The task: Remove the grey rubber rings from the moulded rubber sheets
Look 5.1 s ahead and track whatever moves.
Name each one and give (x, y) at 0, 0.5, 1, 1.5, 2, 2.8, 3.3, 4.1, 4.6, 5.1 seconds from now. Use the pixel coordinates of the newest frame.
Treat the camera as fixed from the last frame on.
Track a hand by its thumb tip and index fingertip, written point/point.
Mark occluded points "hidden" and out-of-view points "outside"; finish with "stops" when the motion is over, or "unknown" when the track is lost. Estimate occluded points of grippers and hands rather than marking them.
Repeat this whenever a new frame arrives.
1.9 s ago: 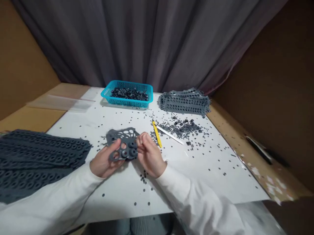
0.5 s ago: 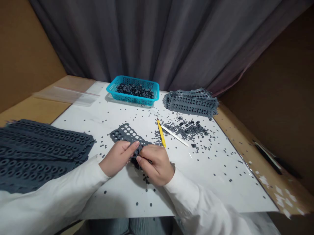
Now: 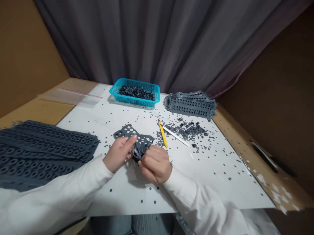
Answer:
grey perforated rubber sheet: (135, 142) (133, 139) (134, 139) (134, 138) (134, 139) (136, 151) (138, 149) (140, 151) (138, 153) (138, 153)
handful of grey rubber rings: hidden hidden hidden hidden hidden hidden (162, 137) (161, 138) (153, 148) (159, 142)
left hand: (139, 135)/(130, 149) (145, 150)/(136, 165) (144, 144)/(132, 161) (146, 145)/(133, 158) (146, 156)/(140, 148) (147, 157)/(136, 162) (131, 134)/(132, 136) (143, 143)/(144, 137) (144, 148)/(143, 150) (143, 150)/(143, 155)
right hand: (140, 162)/(147, 171) (142, 155)/(145, 164) (147, 146)/(148, 152) (149, 142)/(150, 149) (144, 145)/(145, 151) (144, 156)/(151, 160) (166, 128)/(161, 136) (163, 129)/(153, 133) (143, 149)/(148, 147) (144, 148)/(154, 158)

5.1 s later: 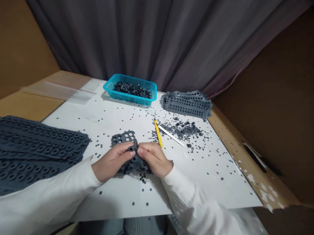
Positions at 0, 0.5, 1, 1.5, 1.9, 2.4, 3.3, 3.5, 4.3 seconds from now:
grey perforated rubber sheet: (130, 153) (136, 150) (131, 154) (132, 158) (137, 153) (131, 144) (129, 149) (129, 150) (133, 145)
handful of grey rubber rings: (153, 142) (160, 135) hidden hidden hidden hidden hidden hidden hidden
left hand: (136, 150)/(137, 156) (135, 144)/(134, 148) (137, 155)/(126, 159) (137, 152)/(128, 161) (132, 141)/(136, 141) (123, 127)/(127, 128) (130, 140)/(132, 139) (130, 146)/(130, 145) (124, 137)/(120, 146)
right hand: (137, 148)/(147, 158) (164, 130)/(158, 138) (138, 150)/(136, 150) (139, 148)/(143, 157) (157, 124)/(154, 135) unknown

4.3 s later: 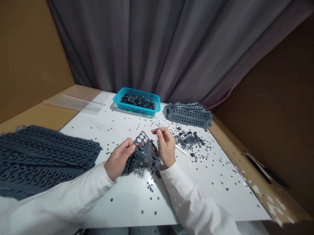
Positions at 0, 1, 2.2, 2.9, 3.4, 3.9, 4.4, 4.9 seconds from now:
grey perforated rubber sheet: (142, 153) (139, 155) (138, 158) (138, 152) (139, 156) (140, 160) (140, 157) (138, 161)
left hand: (135, 145)/(130, 154) (136, 149)/(132, 139) (141, 151)/(141, 136) (136, 149)/(134, 147) (138, 148)/(137, 143) (138, 152)/(141, 150) (137, 149)/(137, 143) (138, 150)/(138, 147)
right hand: (159, 131)/(155, 132) (143, 144)/(141, 149) (138, 154)/(146, 153) (147, 138)/(145, 147) (142, 145)/(142, 150) (145, 147)/(145, 151) (142, 145)/(143, 149) (142, 151)/(144, 153)

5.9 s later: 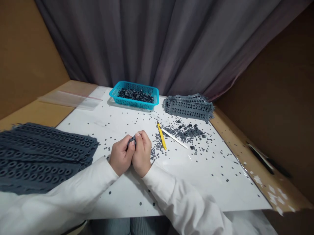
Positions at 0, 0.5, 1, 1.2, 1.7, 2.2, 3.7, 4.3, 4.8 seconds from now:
grey perforated rubber sheet: (132, 142) (135, 147) (137, 144) (130, 136) (137, 148) (134, 154) (136, 146) (139, 155) (137, 156)
handful of grey rubber rings: hidden hidden (161, 120) (159, 122) (152, 126) hidden hidden hidden hidden
left hand: (134, 142)/(132, 149) (129, 137)/(130, 145) (131, 134)/(127, 123) (122, 126)/(113, 116) (135, 137)/(132, 126) (133, 141)/(135, 127) (134, 133)/(126, 123) (137, 144)/(134, 128) (138, 139)/(138, 131)
right hand: (138, 133)/(137, 143) (149, 121)/(146, 127) (163, 115)/(159, 116) (163, 115)/(156, 117) (158, 115)/(148, 120) (131, 141)/(138, 141) unknown

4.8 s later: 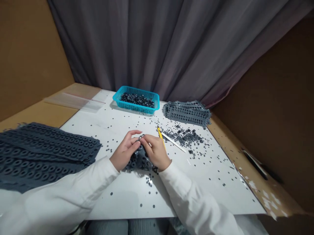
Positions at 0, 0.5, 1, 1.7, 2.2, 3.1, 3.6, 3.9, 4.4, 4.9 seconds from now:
left hand: (141, 141)/(141, 133) (136, 138)/(136, 130) (141, 147)/(143, 140) (136, 137)/(137, 133) (135, 141)/(136, 137) (141, 144)/(137, 131) (139, 146)/(141, 139) (136, 147)/(139, 141) (138, 144)/(139, 138) (141, 146)/(139, 142)
right hand: (141, 139)/(142, 148) (162, 126)/(157, 129) (144, 145)/(149, 153) (141, 128)/(141, 137) (165, 124)/(161, 125) (149, 134)/(150, 139) (142, 138)/(146, 146) (162, 127)/(163, 134) (143, 143)/(143, 148) (144, 137)/(147, 146)

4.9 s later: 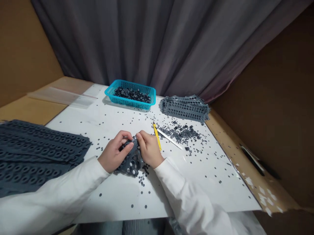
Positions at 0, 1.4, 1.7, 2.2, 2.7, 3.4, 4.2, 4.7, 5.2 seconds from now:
grey perforated rubber sheet: (130, 159) (126, 161) (126, 162) (128, 157) (128, 159) (129, 153) stops
handful of grey rubber rings: hidden hidden hidden (148, 133) (150, 133) (152, 133) (142, 142) hidden hidden
left hand: (132, 144)/(131, 140) (126, 144)/(129, 129) (128, 142)/(132, 131) (128, 140)/(130, 131) (131, 144)/(131, 138) (130, 139)/(132, 132) (132, 146)/(134, 134) (132, 149)/(135, 135) (130, 147)/(135, 136)
right hand: (136, 134)/(140, 144) (128, 143)/(130, 142) (133, 138)/(134, 139) (147, 135)/(145, 134) (136, 137)/(138, 145) (153, 131)/(153, 129) (136, 141)/(136, 140) (131, 146)/(134, 143) (134, 142)/(134, 148)

